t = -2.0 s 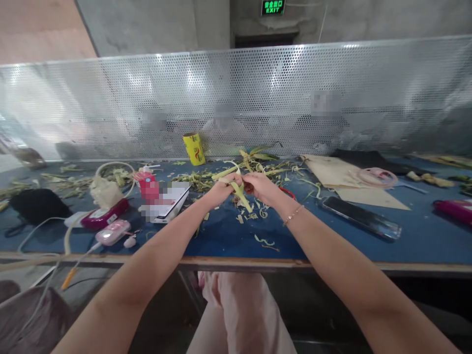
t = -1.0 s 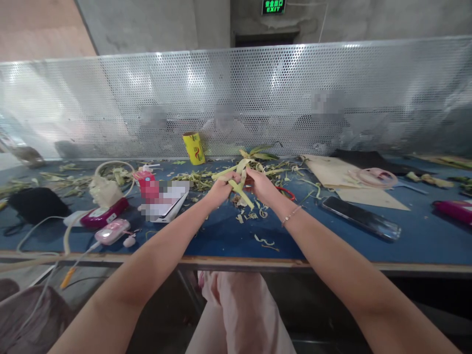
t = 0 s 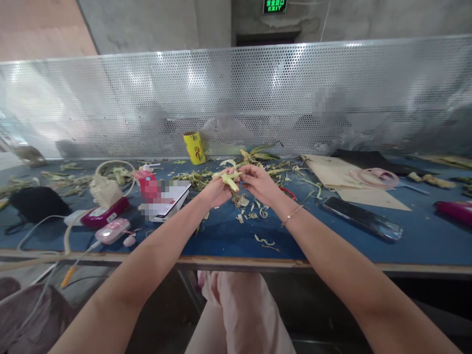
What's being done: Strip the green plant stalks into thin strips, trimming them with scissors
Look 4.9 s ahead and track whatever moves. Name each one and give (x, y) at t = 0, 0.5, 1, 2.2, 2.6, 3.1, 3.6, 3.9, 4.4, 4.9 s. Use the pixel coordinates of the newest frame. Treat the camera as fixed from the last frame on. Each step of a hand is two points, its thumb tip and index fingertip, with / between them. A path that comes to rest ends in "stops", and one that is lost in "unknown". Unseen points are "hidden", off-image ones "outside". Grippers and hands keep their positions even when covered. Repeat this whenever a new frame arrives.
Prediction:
pale green plant strip: (232, 179) (235, 182) (237, 184) (235, 186) (231, 185) (231, 186) (232, 184) (236, 184) (241, 184) (241, 184)
left hand: (238, 175)/(231, 175) (240, 178)/(234, 179) (241, 188)/(238, 186) (239, 187)/(239, 183) (235, 185)/(234, 182) (232, 188)/(237, 184) (239, 188)/(239, 184) (233, 182)/(237, 178) (239, 182)/(238, 178) (238, 185)/(239, 179)
right hand: (240, 176)/(241, 172) (243, 173)/(246, 175) (239, 177)/(238, 179) (240, 173)/(235, 178) (241, 179)/(236, 180) (239, 182)/(238, 185) (239, 182)/(237, 184) (239, 179)/(241, 181) (242, 170)/(239, 177) (247, 168)/(239, 182)

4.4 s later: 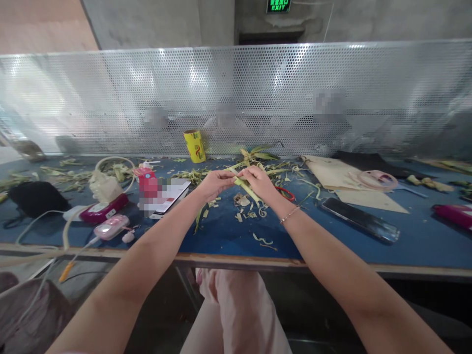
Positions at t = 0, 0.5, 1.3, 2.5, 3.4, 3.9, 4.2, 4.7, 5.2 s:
pale green plant strip: (240, 183) (240, 184) (240, 182) (237, 179) (233, 177) stops
left hand: (238, 181)/(238, 177) (237, 184)/(239, 178) (235, 184)/(236, 182) (237, 169)/(238, 176) (232, 170)/(230, 177) (225, 164)/(223, 173) (229, 165)/(227, 173) (230, 167)/(229, 174) (225, 164)/(225, 173)
right hand: (242, 169)/(239, 177) (247, 167)/(239, 182) (246, 166)/(242, 175) (246, 168)/(238, 172) (237, 175)/(231, 175) (242, 168)/(233, 170) (250, 163)/(241, 164) (241, 170)/(236, 174) (240, 169)/(233, 173)

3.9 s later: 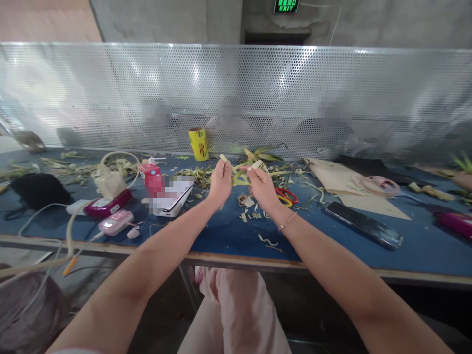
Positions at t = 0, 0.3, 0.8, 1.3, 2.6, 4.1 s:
left hand: (231, 163)/(228, 172) (236, 164)/(233, 173) (236, 166)/(235, 174) (231, 163)/(230, 172) (240, 171)/(239, 178) (234, 168)/(234, 176)
right hand: (248, 167)/(239, 169) (256, 163)/(246, 164) (247, 169)/(241, 173) (247, 168)/(238, 172) (244, 175)/(239, 174) (241, 175)/(240, 179)

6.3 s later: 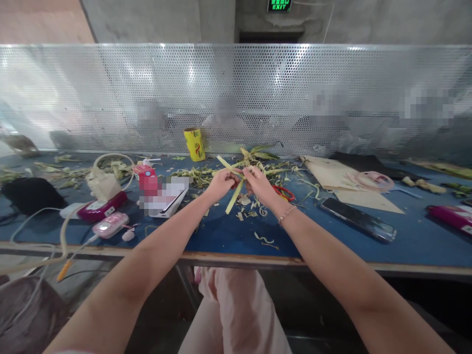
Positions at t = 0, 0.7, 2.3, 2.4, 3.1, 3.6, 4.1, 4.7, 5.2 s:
pale green plant strip: (239, 178) (240, 177) (241, 179) (241, 179) (232, 172) (233, 169) (232, 169) (234, 170) (236, 172)
left hand: (235, 183)/(244, 174) (240, 181)/(242, 181) (237, 172)/(241, 176) (237, 172)/(241, 175) (236, 171)/(236, 175) (240, 172)/(237, 176) stops

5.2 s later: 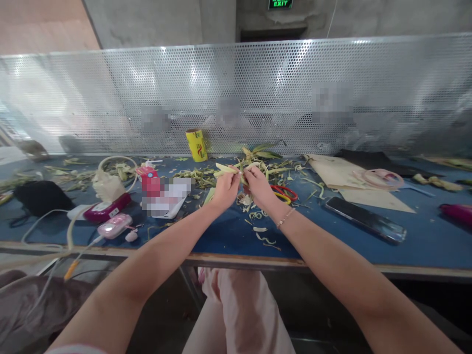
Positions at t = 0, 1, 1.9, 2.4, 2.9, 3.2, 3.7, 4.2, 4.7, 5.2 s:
pale green plant strip: (237, 172) (236, 171) (238, 173) (237, 170) (233, 171) (236, 170) (235, 169) (243, 174) (247, 179) (247, 174)
right hand: (242, 169)/(247, 175) (241, 166)/(246, 173) (246, 166)/(250, 172) (241, 173)/(242, 177) (237, 170)/(237, 175) (240, 169)/(242, 174) (240, 165)/(244, 170) (251, 164)/(253, 171) (252, 163)/(253, 171) (248, 166)/(251, 173)

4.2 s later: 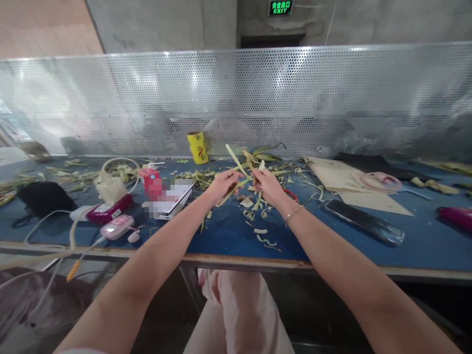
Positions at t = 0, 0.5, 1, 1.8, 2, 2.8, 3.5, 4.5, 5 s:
pale green plant strip: (244, 176) (248, 181) (248, 176) (236, 176) (235, 178) (240, 174) (239, 174) (242, 171) (242, 171)
left hand: (240, 173)/(241, 177) (248, 194)/(256, 184) (249, 188)/(243, 192) (233, 171)/(224, 182) (235, 174)/(225, 184) (245, 183)/(240, 181) (239, 177)/(234, 181) (245, 184)/(239, 185) (240, 173)/(237, 182)
right hand: (252, 166)/(254, 173) (253, 165)/(254, 173) (249, 168)/(252, 175) (237, 184)/(242, 163) (237, 183)/(238, 180) (243, 177)/(245, 177) (248, 168)/(247, 176) (242, 177)/(240, 177) (243, 175)/(244, 175)

